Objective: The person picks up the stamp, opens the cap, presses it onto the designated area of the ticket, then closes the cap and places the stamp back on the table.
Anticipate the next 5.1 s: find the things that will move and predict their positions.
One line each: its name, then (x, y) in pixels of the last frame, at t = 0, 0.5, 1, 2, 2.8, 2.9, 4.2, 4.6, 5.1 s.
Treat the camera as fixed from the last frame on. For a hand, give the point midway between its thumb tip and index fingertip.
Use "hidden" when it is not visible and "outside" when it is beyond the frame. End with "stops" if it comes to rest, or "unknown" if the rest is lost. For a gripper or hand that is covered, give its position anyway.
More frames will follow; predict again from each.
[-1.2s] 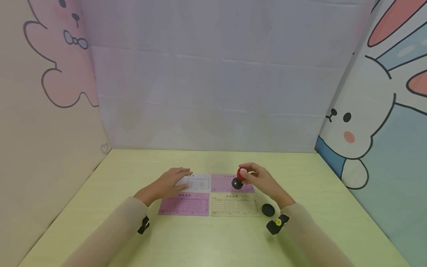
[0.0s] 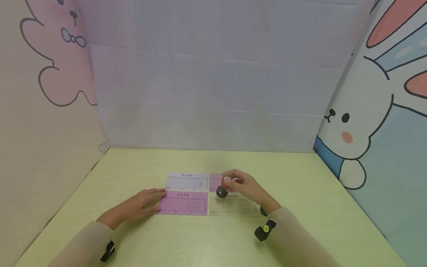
red and black stamp: (224, 187) (209, 192) (202, 198) (198, 200) stops
right hand: (221, 180) (207, 184) (198, 192) (194, 194) stops

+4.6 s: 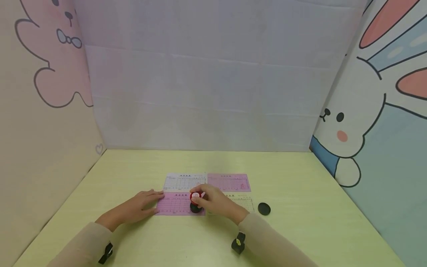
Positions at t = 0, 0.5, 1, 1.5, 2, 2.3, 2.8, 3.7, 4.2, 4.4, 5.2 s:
red and black stamp: (195, 202) (196, 202) (196, 201) (196, 201) (199, 200) (201, 194) (212, 190) (236, 190) (247, 194) (250, 196) (249, 200)
left hand: (161, 203) (161, 203) (160, 203) (160, 202) (161, 203) (160, 202) (161, 202) (183, 198) (202, 201) (207, 203) (210, 206)
right hand: (190, 197) (190, 197) (190, 197) (190, 196) (194, 194) (198, 188) (208, 184) (233, 184) (244, 188) (247, 189) (246, 194)

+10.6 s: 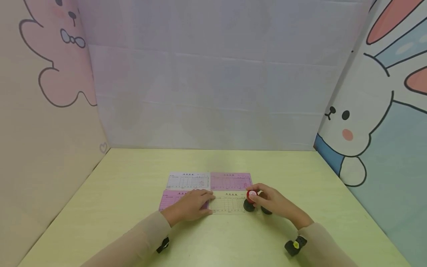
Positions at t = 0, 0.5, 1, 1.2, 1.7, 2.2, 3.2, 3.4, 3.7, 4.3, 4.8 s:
red and black stamp: (251, 200) (251, 200) (254, 196) (256, 192) (261, 190) (270, 188) (291, 187) (293, 188) (294, 188) (294, 188) (290, 188)
round black stamp cap: (266, 210) (266, 210) (266, 210) (266, 210) (266, 210) (266, 210) (266, 210) (266, 210) (266, 198) (266, 198) (264, 192)
right hand: (248, 194) (247, 195) (251, 190) (254, 186) (261, 181) (273, 177) (296, 177) stops

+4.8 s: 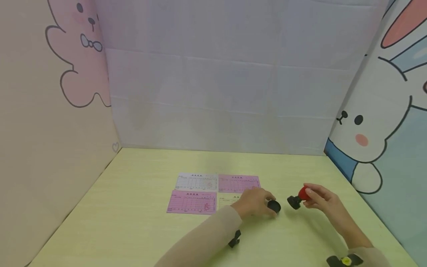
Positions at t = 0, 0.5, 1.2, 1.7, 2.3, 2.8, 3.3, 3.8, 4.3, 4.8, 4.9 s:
red and black stamp: (300, 197) (287, 197) (266, 196) (259, 197) (251, 196) (249, 195) (250, 193) (250, 193) (249, 191) (254, 190) (255, 189)
round black stamp cap: (274, 206) (259, 200) (242, 195) (236, 195) (235, 195) (237, 194) (238, 192) (238, 192) (238, 190) (242, 190) (243, 190)
left hand: (275, 209) (262, 202) (244, 197) (239, 196) (238, 196) (239, 195) (240, 193) (240, 192) (240, 191) stops
right hand: (304, 187) (293, 186) (273, 189) (264, 193) (257, 194) (255, 193) (255, 192) (255, 191) (255, 190) (259, 185) (261, 185)

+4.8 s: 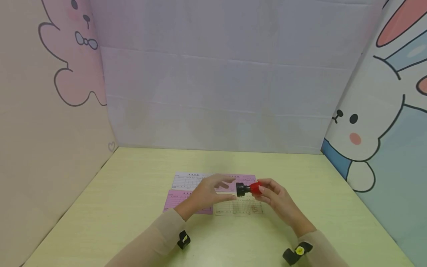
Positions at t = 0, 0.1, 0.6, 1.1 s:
red and black stamp: (250, 189) (251, 189) (266, 192) hidden
round black stamp cap: (239, 189) (240, 189) (258, 198) hidden
left hand: (235, 188) (233, 188) (224, 188) unknown
right hand: (256, 185) (257, 184) (271, 183) unknown

